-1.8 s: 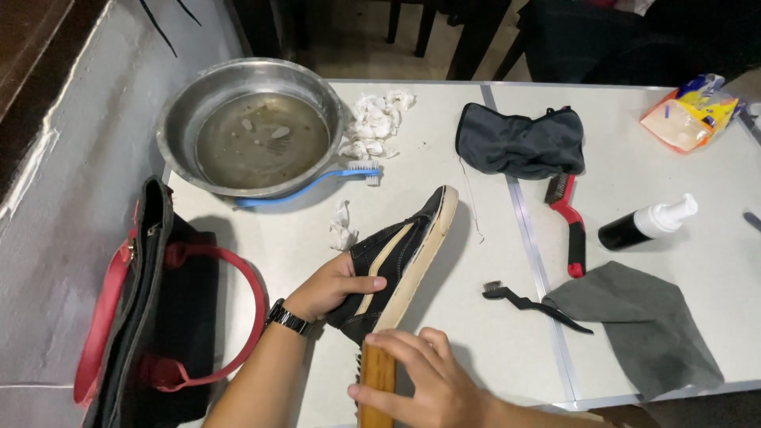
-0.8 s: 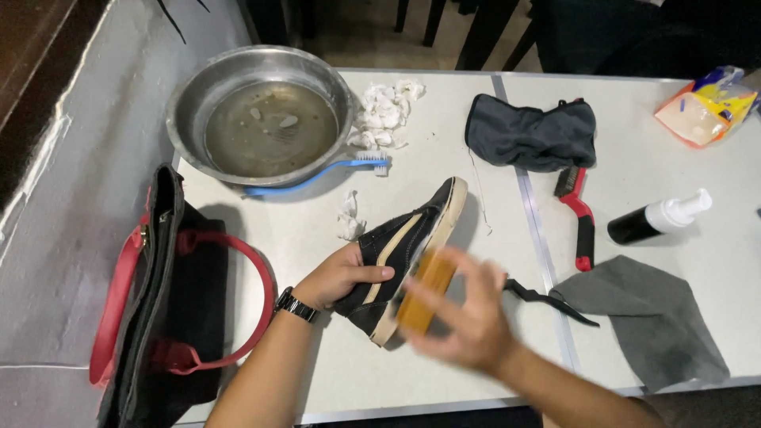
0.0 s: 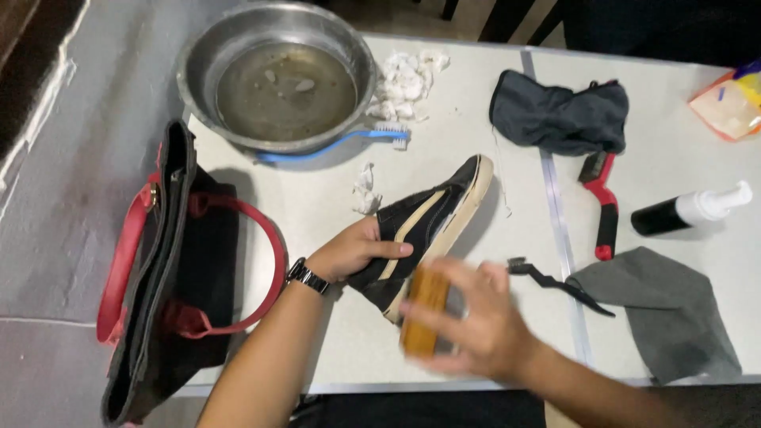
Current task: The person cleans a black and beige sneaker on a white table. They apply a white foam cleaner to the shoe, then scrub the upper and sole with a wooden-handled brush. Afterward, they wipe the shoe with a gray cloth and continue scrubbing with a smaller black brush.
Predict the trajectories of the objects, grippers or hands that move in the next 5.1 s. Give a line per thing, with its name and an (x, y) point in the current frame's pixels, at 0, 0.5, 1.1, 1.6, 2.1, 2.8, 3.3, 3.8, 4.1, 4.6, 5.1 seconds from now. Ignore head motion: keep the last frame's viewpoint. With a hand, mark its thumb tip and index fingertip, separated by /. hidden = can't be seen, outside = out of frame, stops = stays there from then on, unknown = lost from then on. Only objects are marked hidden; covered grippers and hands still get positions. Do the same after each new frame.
wooden shoe brush: (423, 309) (474, 223) (435, 291) (429, 278) (495, 190) (513, 152) (510, 154) (512, 147) (513, 149) (508, 153) (516, 142)
right hand: (409, 355)/(404, 305) (442, 256)/(469, 207) (413, 338)/(419, 282) (419, 327)/(405, 275) (464, 234)/(487, 177) (490, 180)/(499, 143) (497, 183)/(502, 137) (491, 170)/(499, 131) (490, 172)/(503, 133) (485, 178)/(493, 146) (489, 168)/(503, 137)

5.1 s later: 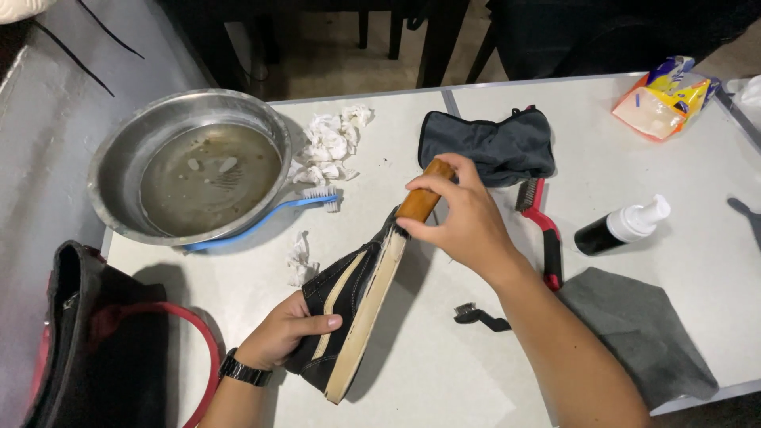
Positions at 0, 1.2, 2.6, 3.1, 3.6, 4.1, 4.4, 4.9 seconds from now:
wooden shoe brush: (422, 196) (394, 257) (398, 245) (423, 217) (425, 214) (436, 207) (439, 205) (432, 223)
left hand: (341, 320)/(355, 296) (342, 321)/(358, 294) (340, 325)/(358, 305) (338, 327)/(346, 319) stops
right hand: (401, 226)/(410, 194) (398, 299)/(379, 256) (391, 277)/(382, 239) (406, 242)/(411, 211) (408, 235)/(414, 206) (410, 242)/(420, 206) (414, 238)/(424, 204) (413, 257)/(416, 215)

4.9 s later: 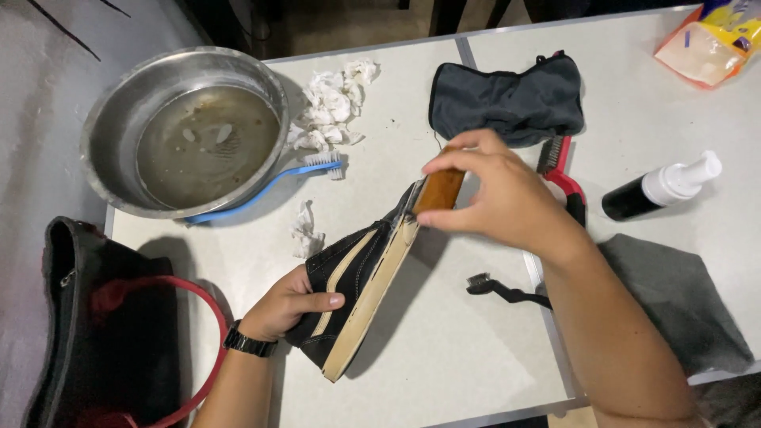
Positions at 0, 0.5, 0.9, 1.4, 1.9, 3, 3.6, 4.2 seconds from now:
black and beige sneaker: (357, 281) (357, 280) (361, 278) (349, 285) (347, 284) (355, 276) (359, 264) (359, 273)
wooden shoe brush: (441, 187) (443, 182) (448, 190) (380, 304) (396, 268) (393, 273) (353, 357) (387, 290)
left hand: (343, 299)/(353, 287) (342, 298)/(352, 288) (344, 299)/(358, 284) (339, 300)/(360, 285) (341, 304)/(362, 283) (343, 297)/(360, 274) (343, 297)/(357, 284) (343, 296)/(362, 270)
right hand: (421, 224)/(424, 179) (415, 227)/(433, 170) (416, 230)/(435, 177) (379, 362)/(357, 298) (374, 303)/(373, 253) (366, 304)/(370, 263) (351, 402)/(335, 353) (360, 328)/(374, 285)

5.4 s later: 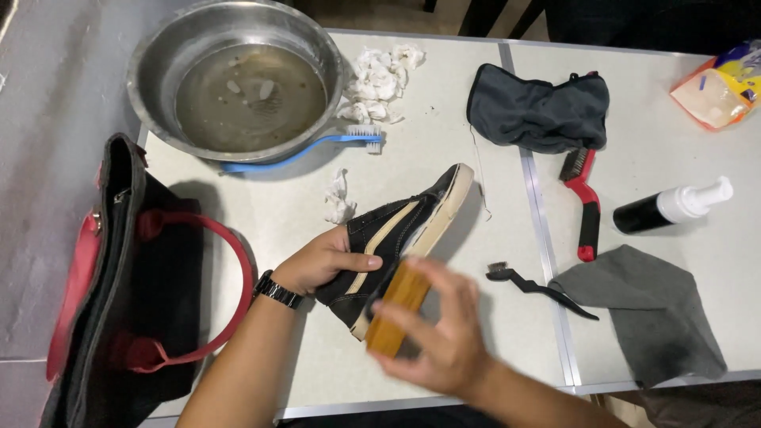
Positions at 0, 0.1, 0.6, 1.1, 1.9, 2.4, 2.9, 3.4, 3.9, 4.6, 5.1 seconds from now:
black and beige sneaker: (397, 244) (397, 246) (395, 246) (394, 248) (395, 252) (394, 251) (394, 252) (397, 261) (398, 269) (393, 270) (397, 262)
wooden shoe brush: (397, 309) (363, 359) (368, 354) (376, 355) (500, 289) (533, 210) (533, 220) stops
gray cloth: (644, 307) (644, 307) (644, 307) (644, 307) (644, 307) (644, 307) (637, 302) (692, 305) (520, 152) (451, 215) (433, 213)
left hand: (380, 264)/(393, 255) (380, 265)/(384, 265) (381, 265)/(390, 258) (380, 267)/(388, 262) (382, 266)/(397, 241) (382, 264)/(397, 241) (383, 267)/(398, 249) (388, 276)/(405, 254) (394, 286)/(407, 262) (389, 275)/(400, 216) (389, 274)/(406, 245)
right hand: (369, 347)/(378, 304) (347, 408)/(341, 365) (349, 402)/(345, 356) (358, 403)/(353, 357) (521, 297)/(506, 274) (509, 225)/(529, 215) (634, 268)/(667, 254) (752, 326)/(736, 327) (564, 148)/(590, 91) (464, 207)/(445, 193) (431, 216)/(423, 191)

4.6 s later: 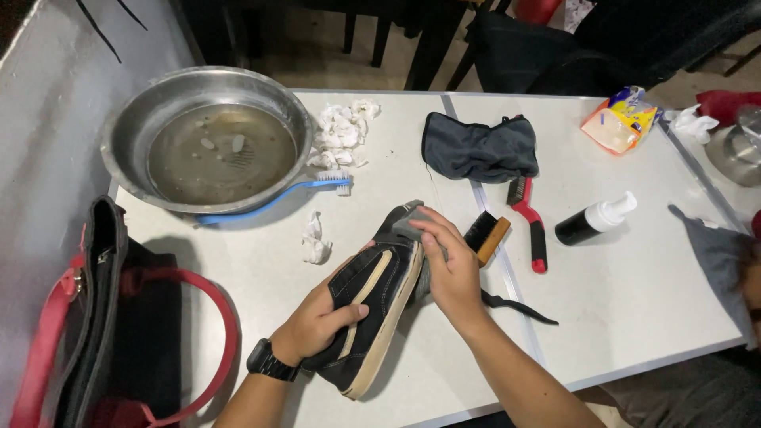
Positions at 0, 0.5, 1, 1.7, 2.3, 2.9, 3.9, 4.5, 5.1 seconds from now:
black and beige sneaker: (371, 297) (373, 290) (366, 295) (363, 292) (351, 293) (350, 284) (344, 300) (346, 279) (349, 283)
gray cloth: (416, 244) (400, 244) (397, 260) (391, 385) (378, 236) (373, 379) (383, 228) (356, 322) (336, 300)
left hand: (368, 302)/(371, 248) (368, 302)/(379, 274) (356, 310)/(370, 285) (352, 305)/(338, 320) (331, 298)/(340, 280) (332, 303)/(338, 299) (326, 309)/(332, 302) (312, 299)/(318, 305) (317, 290)/(323, 294)
right hand: (427, 234)/(409, 223) (399, 244)/(390, 223) (395, 285)/(387, 260) outside/(371, 415) (388, 261)/(383, 228) (403, 420)/(371, 406) (400, 251)/(374, 240) (358, 389)/(354, 381) (335, 350)/(341, 277)

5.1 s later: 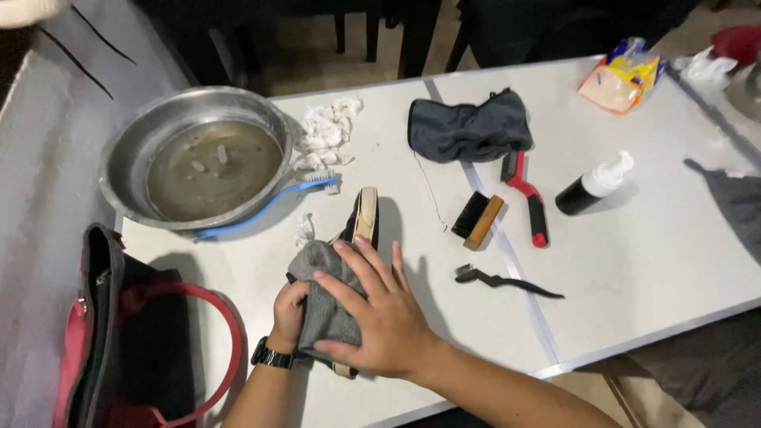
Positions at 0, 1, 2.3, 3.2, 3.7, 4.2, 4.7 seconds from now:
black and beige sneaker: (347, 279) (337, 271) (332, 300) (338, 279) (340, 291) stops
gray cloth: (327, 297) (319, 306) (396, 234) (362, 289) (392, 339) (399, 232) (385, 224)
left hand: (316, 289)/(322, 293) (312, 286)/(309, 274) (301, 294)/(303, 283) (298, 299)/(299, 289) (308, 289)/(315, 294) (318, 289)/(328, 288) (314, 292)/(324, 290)
right hand: (315, 344)/(315, 274) (332, 329)/(320, 313) (386, 184)/(379, 203) (304, 353)/(313, 339) (412, 312)/(387, 328) (412, 176)/(408, 193) (376, 194)/(380, 177)

